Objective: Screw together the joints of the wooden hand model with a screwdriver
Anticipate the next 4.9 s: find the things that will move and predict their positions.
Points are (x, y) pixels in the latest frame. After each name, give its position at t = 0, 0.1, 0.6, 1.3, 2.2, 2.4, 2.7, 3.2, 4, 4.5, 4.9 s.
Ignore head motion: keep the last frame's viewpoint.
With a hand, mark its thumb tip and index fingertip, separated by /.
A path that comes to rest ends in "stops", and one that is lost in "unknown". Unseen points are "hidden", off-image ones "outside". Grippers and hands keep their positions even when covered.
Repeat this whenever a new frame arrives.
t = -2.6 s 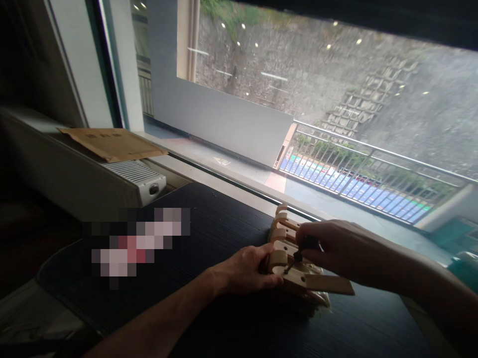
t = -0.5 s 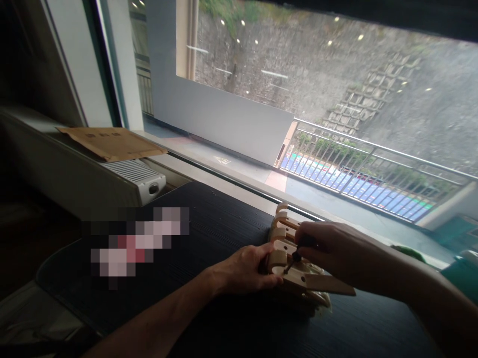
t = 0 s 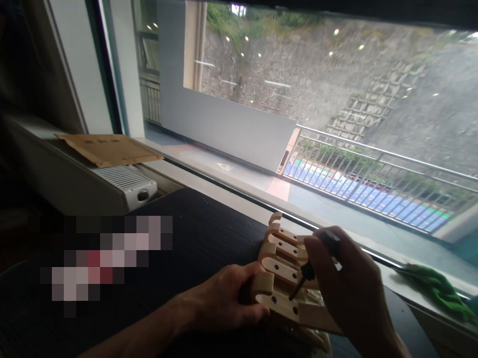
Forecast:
black-handled screwdriver: (311, 266) (308, 265) (298, 268) (295, 270) (294, 271) (295, 270) (295, 269) (296, 268) (295, 269) (296, 268) (294, 273)
right hand: (306, 240)/(310, 256) (306, 244)/(307, 255) (293, 253)/(297, 264) (289, 256)/(293, 266) (289, 257)/(295, 268) (290, 258)/(294, 265) (291, 255)/(294, 264) (292, 256)/(294, 263) (291, 256)/(293, 264) (293, 250)/(295, 263) (284, 262)/(292, 265)

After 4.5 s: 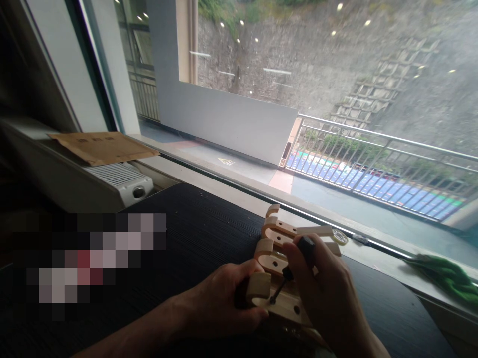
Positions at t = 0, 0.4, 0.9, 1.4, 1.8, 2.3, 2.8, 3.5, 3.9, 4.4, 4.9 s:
black-handled screwdriver: (294, 266) (291, 272) (297, 272) (296, 273) (297, 273) (296, 278) (294, 285) (292, 283) (296, 288) stops
wooden hand model: (287, 276) (286, 276) (286, 277) (286, 277) (286, 277) (287, 279) (286, 282) stops
left hand: (261, 315)/(267, 296) (262, 315)/(269, 294) (262, 316)/(270, 294) (262, 316)/(271, 295) (261, 316)/(266, 296) (261, 321)/(267, 299) (262, 316)/(271, 293) (262, 318)/(272, 289) stops
right hand: (290, 247)/(294, 260) (280, 261)/(290, 263) (294, 253)/(301, 257) (295, 254)/(300, 257) (295, 252)/(299, 255) (286, 264)/(299, 273) (284, 277)/(295, 293) (282, 276)/(297, 297) (301, 293)/(296, 299) (306, 291)/(310, 297) (292, 283)/(307, 307)

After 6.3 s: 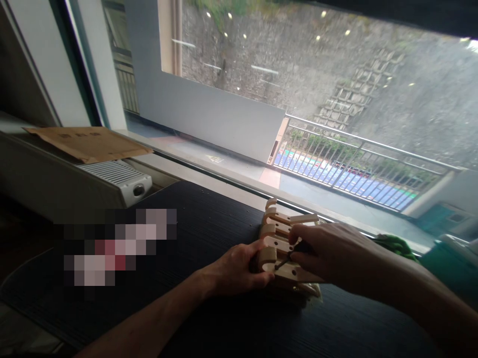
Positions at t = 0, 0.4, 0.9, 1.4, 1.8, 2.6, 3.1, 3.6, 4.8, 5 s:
right hand: (298, 252)/(295, 253) (288, 246)/(292, 253) (292, 249)/(297, 261) (302, 252)/(295, 256) (290, 249)/(297, 259) (291, 245)/(295, 252) (287, 238)/(289, 250) (287, 247)/(289, 255) (305, 254)/(301, 263) (298, 253)/(300, 264)

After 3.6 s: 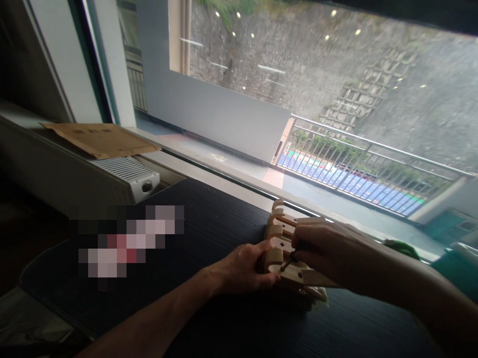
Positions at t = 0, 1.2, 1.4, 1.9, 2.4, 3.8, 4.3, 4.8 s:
black-handled screwdriver: (297, 254) (300, 256) (302, 256) (300, 257) (302, 257) (306, 266) (308, 262) (304, 262)
left hand: (276, 280)/(282, 259) (278, 283)/(283, 258) (276, 281)/(283, 256) (276, 280)/(282, 257) (276, 279)/(282, 256) (283, 287)/(276, 283) stops
right hand: (295, 249)/(297, 257) (313, 257)/(308, 266) (305, 256)/(308, 266) (306, 261)/(302, 268) (304, 260)/(310, 268) (312, 273)/(307, 280) (314, 265)/(315, 275) (310, 264)/(315, 275)

